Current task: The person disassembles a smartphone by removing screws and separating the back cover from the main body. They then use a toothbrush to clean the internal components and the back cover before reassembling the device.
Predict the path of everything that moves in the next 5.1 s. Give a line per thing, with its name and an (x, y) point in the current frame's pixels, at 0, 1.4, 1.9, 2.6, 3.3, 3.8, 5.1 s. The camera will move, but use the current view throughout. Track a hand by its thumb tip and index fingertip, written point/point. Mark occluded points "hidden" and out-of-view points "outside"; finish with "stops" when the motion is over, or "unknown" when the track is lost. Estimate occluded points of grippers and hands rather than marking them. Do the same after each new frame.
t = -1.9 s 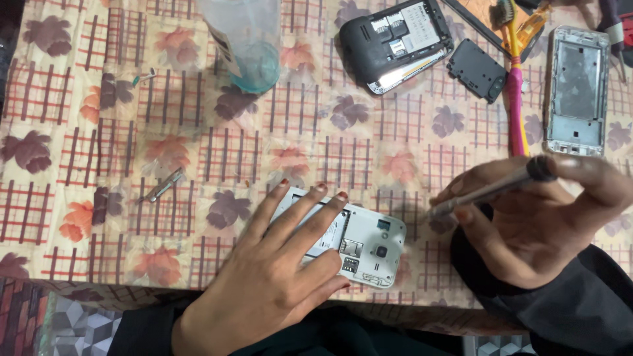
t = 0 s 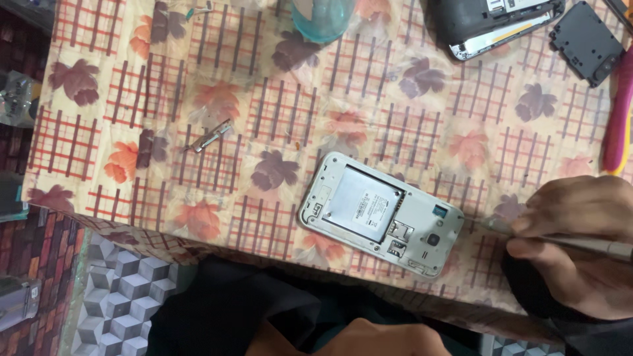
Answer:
metal precision screwdriver: (564, 241) (618, 228) (590, 198) (562, 162) (471, 213) (470, 213) (505, 281)
smartphone body with blue circuit board: (381, 216) (376, 225) (381, 239) (375, 231) (387, 216) stops
white phone back frame: (394, 221) (390, 228) (392, 240) (389, 231) (400, 213) stops
right hand: (509, 240)/(514, 231) (596, 228)/outside (595, 201)/(590, 173) (556, 184)/(624, 132) (465, 217)/(466, 196) (471, 221)/(463, 196) (586, 306)/(489, 265)

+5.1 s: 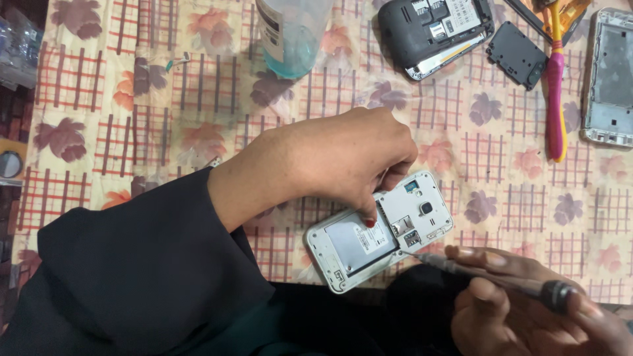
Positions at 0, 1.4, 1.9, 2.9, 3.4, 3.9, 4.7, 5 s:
metal precision screwdriver: (490, 276) (467, 291) (469, 281) (479, 283) (483, 281) (519, 268) (391, 255) (387, 252)
left hand: (369, 222)/(377, 185) (381, 221)/(379, 184) (381, 219)/(377, 185) (380, 221)/(376, 185) (381, 222)/(378, 186) (380, 222)/(378, 184) (380, 219)/(377, 183) (381, 213)/(380, 181)
right hand: (560, 288)/(473, 263) (441, 290)/(513, 294) (453, 290)/(492, 259) (503, 292)/(474, 272) (505, 269)/(456, 247) (483, 260)/(491, 222) (422, 274)/(400, 240) (418, 265)/(391, 230)

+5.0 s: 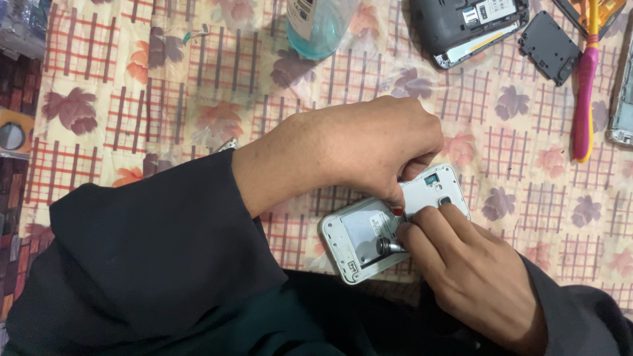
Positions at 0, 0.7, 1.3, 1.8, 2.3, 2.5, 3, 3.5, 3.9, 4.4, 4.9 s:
metal precision screwdriver: (397, 247) (388, 255) (389, 264) (436, 230) (487, 130) (499, 118) (471, 126) (488, 133) (511, 112) (545, 336) (541, 287)
smartphone body with blue circuit board: (394, 223) (390, 226) (394, 226) (395, 226) (405, 228) (407, 230) (411, 231) (406, 238) (403, 210) (406, 200) (405, 202)
white phone back frame: (407, 214) (405, 203) (405, 220) (405, 220) (415, 220) (416, 221) (421, 222) (417, 228) (407, 198) (405, 187) (405, 188)
left hand: (395, 207)/(397, 174) (393, 205)/(395, 175) (395, 213)/(395, 175) (395, 212)/(395, 178) (403, 211)/(397, 185) (406, 215)/(403, 188) (411, 216)/(418, 178) (407, 229)/(431, 170) (398, 201)/(408, 115) (391, 191)/(390, 109) (392, 199)/(416, 105)
right hand: (428, 262)/(403, 225) (420, 264)/(421, 250) (419, 260)/(413, 237) (442, 237)/(444, 209) (477, 137)/(482, 123) (480, 126)/(488, 114) (461, 142)/(461, 119) (486, 152)/(483, 128) (510, 128)/(499, 116) (543, 297)/(543, 284) (540, 279)/(536, 264)

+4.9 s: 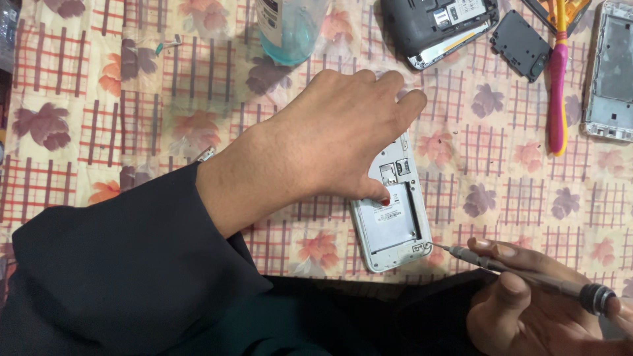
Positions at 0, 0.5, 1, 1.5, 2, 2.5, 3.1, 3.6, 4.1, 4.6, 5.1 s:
metal precision screwdriver: (524, 276) (509, 274) (513, 278) (521, 282) (518, 273) (518, 272) (519, 273) (478, 261) (437, 252) (437, 246) (467, 203)
right hand: (523, 268)/(519, 254) (497, 267)/(519, 241) (483, 280)/(522, 276) (508, 272)/(516, 274) (506, 286)/(581, 274) (510, 286)/(570, 284) (509, 268)/(532, 251) (459, 265)/(470, 244) (438, 270)/(436, 240) (438, 261)/(441, 235) (456, 218)/(473, 203)

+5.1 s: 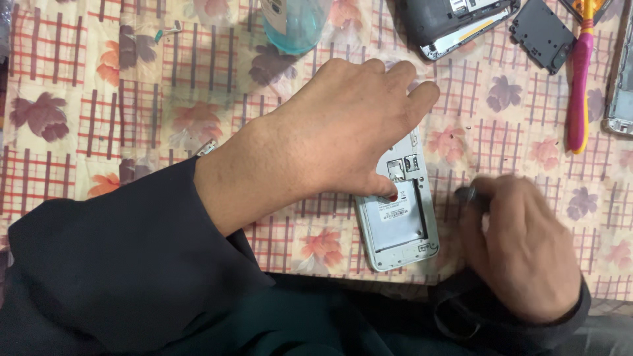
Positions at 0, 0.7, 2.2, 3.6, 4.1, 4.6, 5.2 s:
metal precision screwdriver: (475, 199) (559, 310) (437, 311) (442, 309) (389, 274) (521, 223) (489, 197)
left hand: (385, 190)/(401, 100) (382, 189)/(405, 93) (383, 189)/(402, 92) (385, 190)/(406, 93) (384, 187)/(405, 93) (383, 189)/(405, 100) (393, 201)/(415, 110)
right hand: (462, 214)/(481, 199) (526, 269)/(522, 238) (450, 328)/(443, 325) (468, 329)/(456, 314) (404, 277)/(394, 255) (501, 223)/(497, 210) (472, 187)/(476, 175)

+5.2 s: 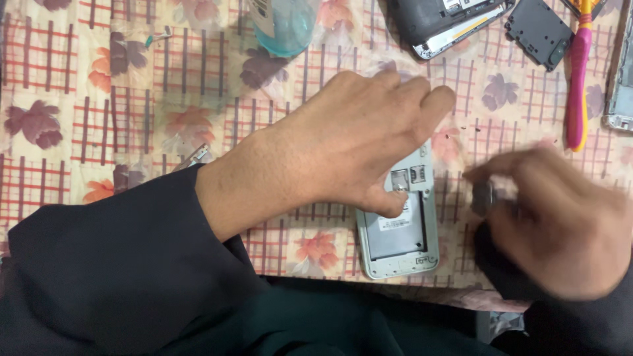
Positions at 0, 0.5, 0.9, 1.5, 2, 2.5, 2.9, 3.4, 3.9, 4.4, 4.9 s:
metal precision screwdriver: (492, 198) (432, 294) (418, 294) (456, 291) (378, 327) (421, 336) (550, 304) (542, 249) (499, 290) (450, 336) (438, 321)
smartphone body with blue circuit board: (398, 206) (397, 213) (392, 218) (392, 221) (391, 224) (390, 218) (391, 217) (398, 212) (397, 207) (396, 206) (396, 242)
white phone back frame: (398, 194) (396, 203) (391, 208) (394, 210) (392, 215) (399, 225) (530, 201) (541, 161) stops
left hand: (393, 203)/(414, 110) (379, 237)/(422, 123) (374, 239)/(416, 132) (373, 237)/(409, 136) (377, 244)/(417, 135) (453, 232)/(429, 135) (435, 205)/(427, 134) (381, 215)/(420, 141) (375, 193)/(414, 136) (377, 178)/(421, 147) (396, 235)/(400, 204)
right hand: (474, 188)/(477, 176) (408, 273)/(395, 250) (384, 269)/(383, 258) (374, 284)/(382, 265) (370, 285)/(375, 270) (400, 288)/(404, 279) (511, 281)/(532, 261) (511, 243)/(532, 224) (432, 314)/(425, 310) (406, 291)/(410, 280) (397, 270)/(416, 277)

